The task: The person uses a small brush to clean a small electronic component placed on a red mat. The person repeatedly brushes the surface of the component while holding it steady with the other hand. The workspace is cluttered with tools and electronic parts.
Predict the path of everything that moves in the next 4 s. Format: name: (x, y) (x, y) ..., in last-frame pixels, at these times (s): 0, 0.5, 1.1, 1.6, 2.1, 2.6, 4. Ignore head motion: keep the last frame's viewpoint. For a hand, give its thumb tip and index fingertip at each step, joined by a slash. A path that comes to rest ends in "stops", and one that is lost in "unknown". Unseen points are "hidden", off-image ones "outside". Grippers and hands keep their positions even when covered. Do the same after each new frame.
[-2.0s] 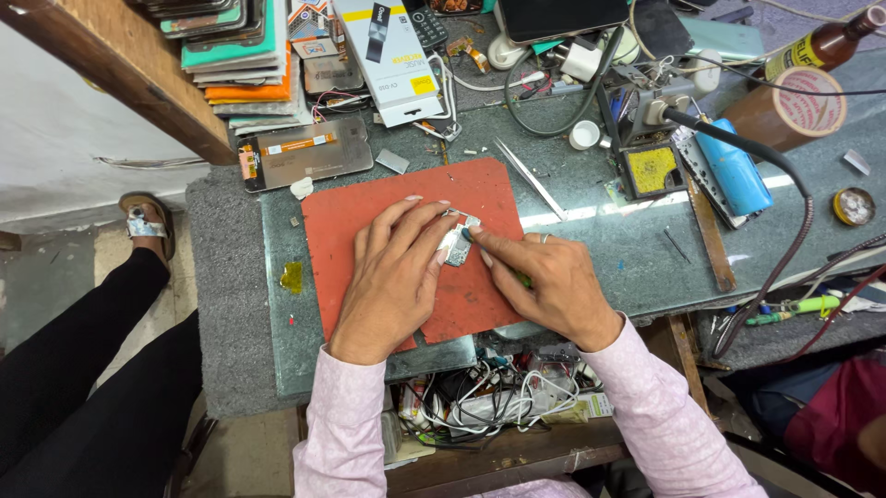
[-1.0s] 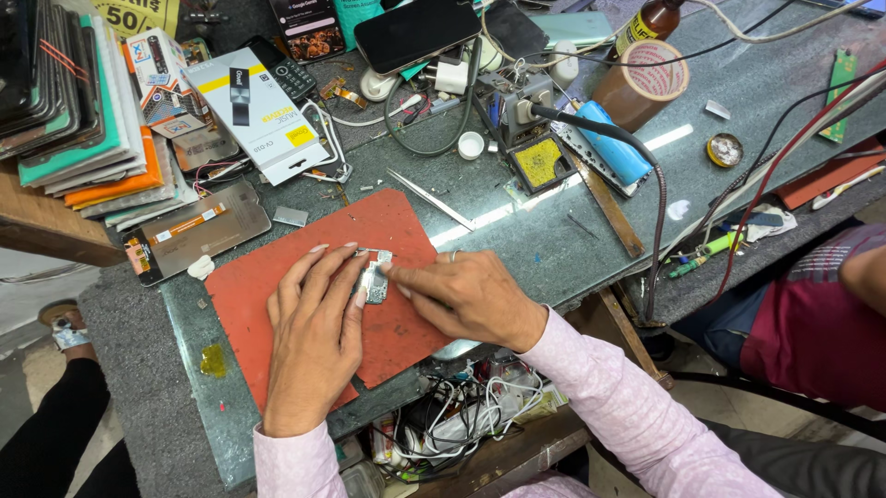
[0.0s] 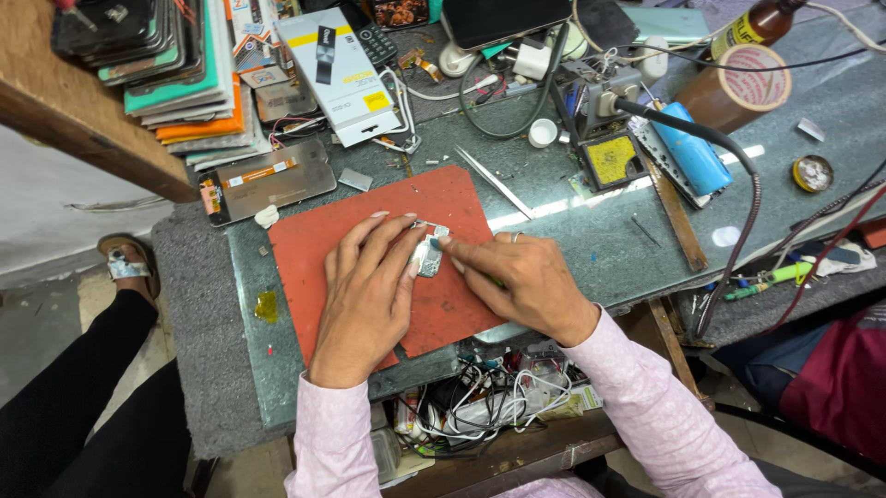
right hand: (467, 269)/(446, 238) (462, 283)/(437, 258) (460, 276)/(437, 251) (461, 284)/(434, 259) (461, 269)/(439, 246) (462, 265)/(441, 242) (461, 272)/(437, 251)

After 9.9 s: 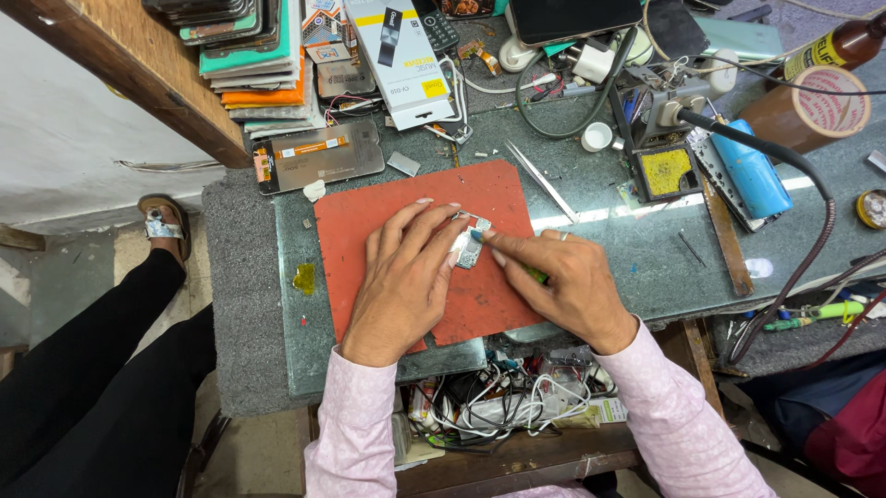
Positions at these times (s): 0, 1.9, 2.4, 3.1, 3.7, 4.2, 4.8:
small green brush with blue head: (519, 264) hidden hidden (483, 275) (501, 267) (501, 262) (499, 231)
small silver circuit board: (469, 242) (466, 224) (453, 235) (432, 253) (458, 232) stops
left hand: (449, 262)/(464, 219) (455, 235)/(462, 202) (454, 228)/(452, 212) (414, 272)/(433, 229) (441, 244)/(454, 207) (443, 245)/(454, 207) (438, 249)/(453, 211)

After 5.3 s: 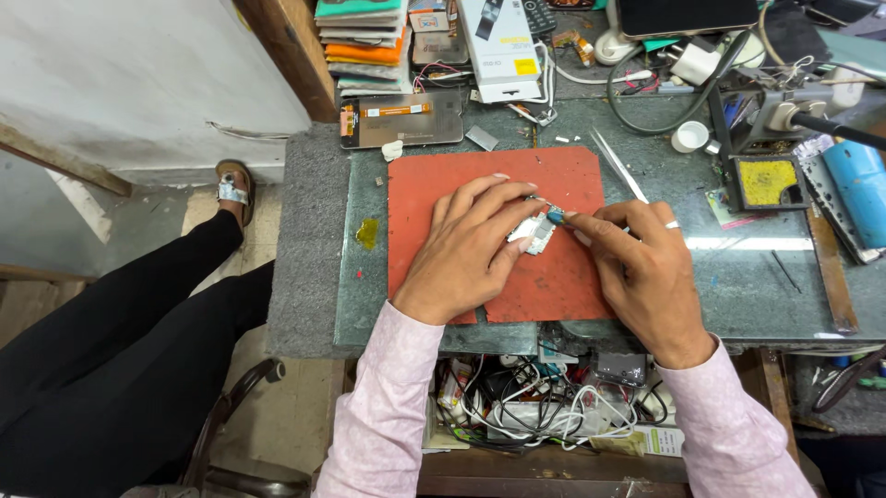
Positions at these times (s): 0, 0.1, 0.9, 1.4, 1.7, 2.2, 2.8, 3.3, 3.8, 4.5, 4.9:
small green brush with blue head: (583, 225) (584, 223) (595, 231) (572, 234) (579, 232) (574, 236) (571, 243) (561, 253) (563, 282) (551, 274) (553, 276)
left hand: (518, 249)/(539, 204) (520, 251)/(541, 204) (542, 264)/(542, 206) (537, 264)/(542, 209) (532, 255)/(544, 206) (513, 238)/(542, 202) (512, 244)/(540, 205) (519, 239)/(539, 203) stops
right hand: (592, 238)/(573, 214) (589, 239)/(573, 215) (603, 245)/(567, 226) (588, 250)/(553, 233) (590, 248)/(554, 230) (591, 251)/(548, 234) (591, 256)/(545, 239) (568, 263)/(548, 233) (554, 283)/(545, 247) (548, 274)/(541, 243) (549, 267)/(542, 235)

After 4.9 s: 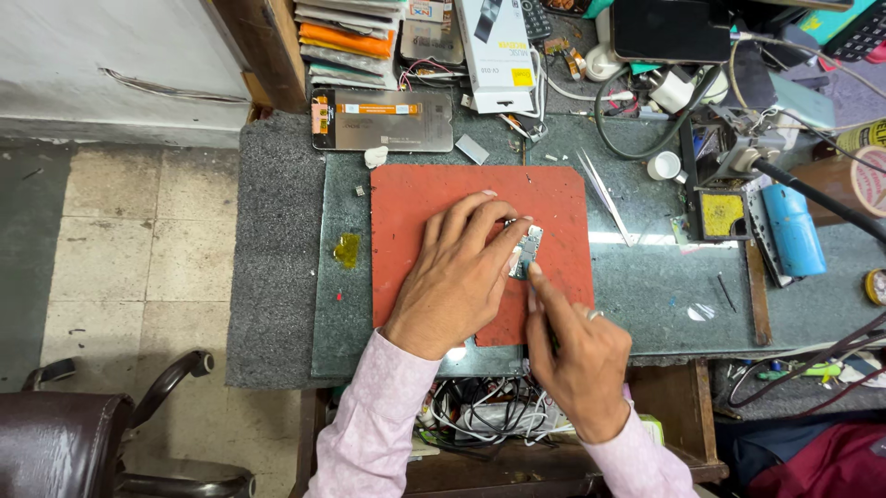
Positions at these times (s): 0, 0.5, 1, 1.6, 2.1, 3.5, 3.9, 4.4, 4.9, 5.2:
small green brush with blue head: (541, 308) (543, 310) (544, 281) (540, 287) (539, 284) (536, 280) (533, 290) (532, 289) (530, 287) (528, 308)
right hand: (536, 297)/(533, 267) (538, 302)/(534, 271) (540, 278)/(541, 253) (540, 280)/(541, 254) (538, 277)/(538, 249) (535, 277)/(537, 245) (532, 292)/(535, 256) (532, 293)/(533, 256) (532, 295)/(533, 260) (530, 312)/(530, 274)

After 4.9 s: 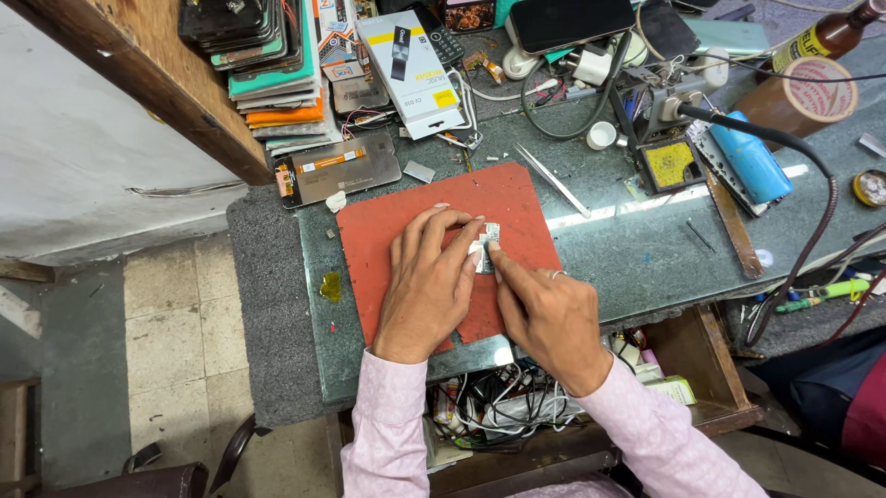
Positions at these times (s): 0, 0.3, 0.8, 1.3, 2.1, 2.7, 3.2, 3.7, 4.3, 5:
small green brush with blue head: (498, 277) (501, 296) (499, 284) (499, 275) (507, 292) (502, 271) (502, 268) (500, 259) (500, 261) (498, 279)
right hand: (503, 283)/(494, 251) (505, 299)/(494, 265) (504, 287)/(493, 255) (501, 275)/(492, 243) (510, 291)/(500, 257) (504, 272)/(496, 238) (504, 270)/(496, 239) (502, 265)/(494, 232) (504, 266)/(495, 230) (502, 283)/(493, 251)

